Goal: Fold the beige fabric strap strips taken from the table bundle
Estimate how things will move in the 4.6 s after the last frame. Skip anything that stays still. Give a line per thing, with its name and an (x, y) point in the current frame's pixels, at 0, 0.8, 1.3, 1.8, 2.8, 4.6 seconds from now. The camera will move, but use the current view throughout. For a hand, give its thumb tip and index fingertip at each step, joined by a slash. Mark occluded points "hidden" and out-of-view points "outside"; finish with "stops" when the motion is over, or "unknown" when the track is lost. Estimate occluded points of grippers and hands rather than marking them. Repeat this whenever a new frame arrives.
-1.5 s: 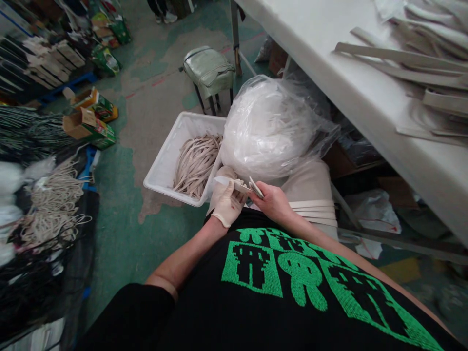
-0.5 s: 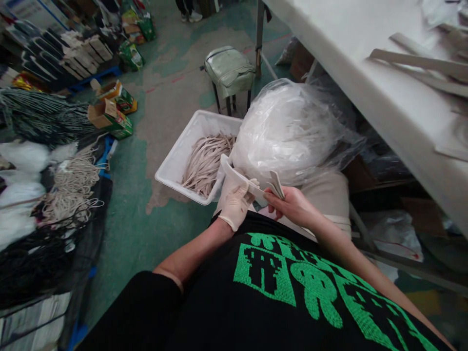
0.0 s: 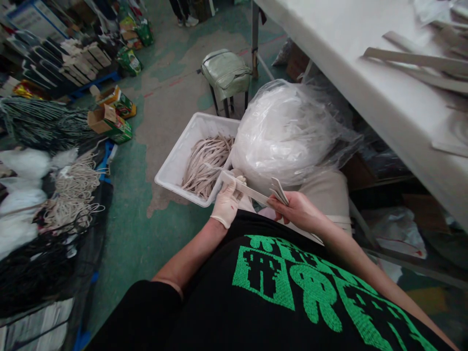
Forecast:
bunch of beige straps: (280, 192) (285, 195) (287, 195) (283, 190) (373, 222) hidden
beige fabric strap: (252, 193) (254, 192) (262, 195) (259, 191) (261, 217) (235, 182)
left hand: (239, 181)/(240, 178) (243, 180)/(244, 178) (249, 183)/(251, 180) (256, 186)/(260, 184) (213, 169)/(216, 163) (168, 165)/(172, 158)
right hand: (261, 199)/(269, 211) (269, 201)/(275, 214) (270, 201)/(277, 213) (270, 196)/(275, 210) (325, 233)/(318, 241) unknown

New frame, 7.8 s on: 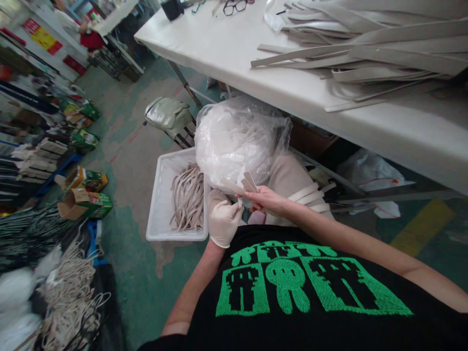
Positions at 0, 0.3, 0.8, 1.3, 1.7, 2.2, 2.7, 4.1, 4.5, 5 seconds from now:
bunch of beige straps: (251, 184) (251, 165) (250, 153) (254, 151) (254, 154) (295, 158) (299, 216) (242, 206) (238, 218) (235, 211)
beige fabric strap: (235, 188) (234, 167) (231, 154) (235, 151) (237, 155) (275, 154) (274, 206) (221, 204) (201, 226) (213, 212)
clear plastic sleeve: (240, 203) (238, 197) (244, 191) (247, 191) (254, 199) (261, 177) (254, 184) hidden (146, 240) (196, 211)
left hand: (243, 208)/(244, 205) (240, 208)/(239, 199) (248, 205)/(248, 198) (249, 204)/(248, 203) (262, 219)/(267, 211) (257, 196)/(259, 197) (257, 183)/(258, 184) unknown
right hand: (240, 193)/(236, 200) (237, 177)/(237, 182) (235, 165)/(235, 169) (238, 162)/(237, 167) (240, 164)/(239, 168) (278, 163)/(273, 175) (288, 220)/(289, 233) (232, 213)/(246, 225) (230, 228)/(245, 235) (230, 219)/(245, 228)

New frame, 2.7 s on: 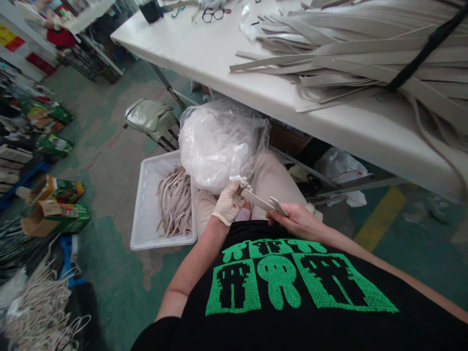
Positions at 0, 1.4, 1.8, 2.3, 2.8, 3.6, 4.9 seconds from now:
bunch of beige straps: (279, 207) (225, 202) (222, 214) (220, 208) (240, 202) (242, 202) (255, 171)
beige fabric strap: (256, 200) (205, 202) (186, 226) (198, 211) (215, 211) (211, 210) (226, 214)
clear plastic sleeve: (237, 180) hidden (128, 246) (181, 211) (192, 208) (188, 211) (195, 208)
right hand: (268, 211)/(271, 224) (216, 209)/(230, 220) (215, 224)/(230, 230) (215, 216)/(231, 223) (228, 213)/(243, 221) (228, 211)/(242, 217) (239, 185)/(237, 188)

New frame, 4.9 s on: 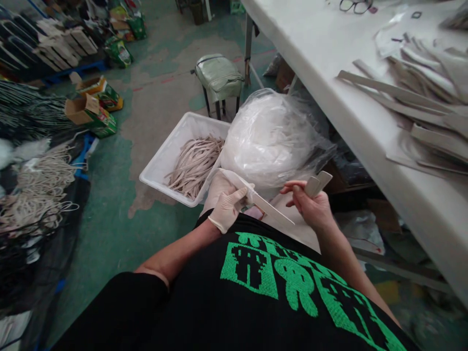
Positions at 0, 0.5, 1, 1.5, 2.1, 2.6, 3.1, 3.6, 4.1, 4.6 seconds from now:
bunch of beige straps: (317, 185) (283, 217) (342, 215) (320, 170) (297, 188) (374, 165) (329, 185) (309, 193) (305, 194) (309, 193)
beige fabric strap: (263, 205) (254, 192) (254, 224) (255, 223) (277, 184) (294, 186) (171, 165) hidden hidden hidden
clear plastic sleeve: (238, 181) (243, 183) (254, 224) (255, 223) (277, 184) (287, 190) (161, 154) hidden hidden hidden
left hand: (249, 189)/(250, 186) (259, 194)/(261, 193) (217, 175)/(224, 174) (257, 185)/(262, 183) (286, 199)/(285, 191) (261, 214)/(260, 215) (163, 148)/(159, 136) (198, 137)/(194, 128) (274, 153)/(272, 150) (279, 157)/(278, 159)
right hand: (289, 188)/(281, 189) (267, 214)/(261, 210) (305, 224)/(299, 229) (301, 172)/(283, 174) (278, 190)/(274, 195) (330, 161)/(330, 167) unknown

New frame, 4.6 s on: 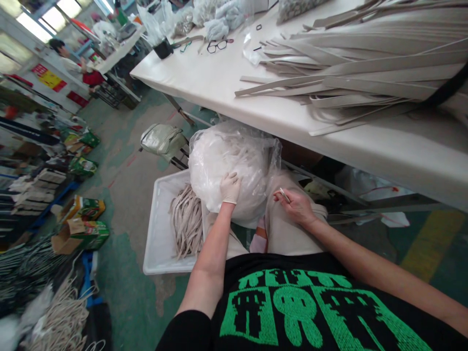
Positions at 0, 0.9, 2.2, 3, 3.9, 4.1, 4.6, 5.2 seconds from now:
bunch of beige straps: (284, 196) (256, 210) (245, 230) (245, 231) (240, 223) (233, 223) (240, 229) (234, 238)
beige fabric strap: hidden hidden (236, 239) (240, 244) (232, 238) (229, 239) (229, 243) (226, 240)
clear plastic sleeve: hidden (249, 220) (219, 236) (229, 241) (213, 236) (212, 238) (210, 236) (210, 231)
left hand: (241, 179)/(242, 180) (258, 242)/(259, 240) (230, 235)/(234, 230) (250, 247)/(250, 247) (219, 229)/(220, 230) (223, 233)/(226, 230) (208, 229)/(212, 231) (215, 232)/(219, 229)
right hand: (277, 195)/(273, 197) (243, 224)/(256, 230) (233, 247)/(240, 253) (238, 259)/(243, 256) (229, 242)/(235, 242) (227, 241)/(235, 242) (233, 244)/(244, 257) (228, 253)/(242, 264)

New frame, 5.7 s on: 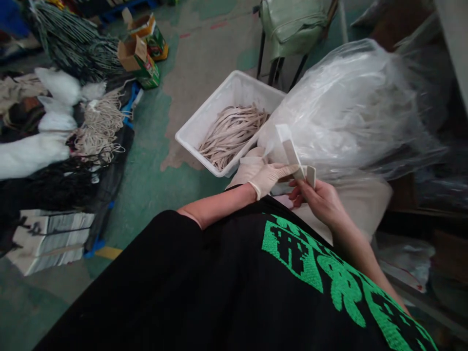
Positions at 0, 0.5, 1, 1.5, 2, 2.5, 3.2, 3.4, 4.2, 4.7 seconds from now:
bunch of beige straps: (310, 176) (327, 184) (321, 187) (322, 187) (341, 201) (339, 198) (327, 205) (338, 205) (412, 188) (424, 160)
beige fabric strap: (292, 158) (294, 168) (291, 169) (294, 169) (300, 176) (303, 174) (299, 170) (289, 174) (300, 217) (308, 219)
clear plastic sleeve: (280, 138) (272, 139) (275, 150) (277, 156) (279, 154) (285, 158) (290, 163) (282, 167) (300, 217) (308, 219)
left hand: (299, 159)/(298, 167) (293, 153)/(292, 157) (297, 165)/(298, 168) (299, 171)/(302, 175) (303, 173)/(306, 177) (312, 176)/(314, 180) (311, 182)/(315, 185) (301, 178)/(309, 191) (313, 168)/(315, 167) (326, 193)/(323, 193)
right hand: (300, 180)/(294, 189) (309, 180)/(307, 200) (307, 183)/(308, 203) (311, 186)/(310, 206) (318, 192)/(317, 211) (322, 193)/(320, 212) (313, 202)/(307, 189) (321, 198)/(310, 191) (386, 184)/(358, 190) (421, 155)/(372, 165)

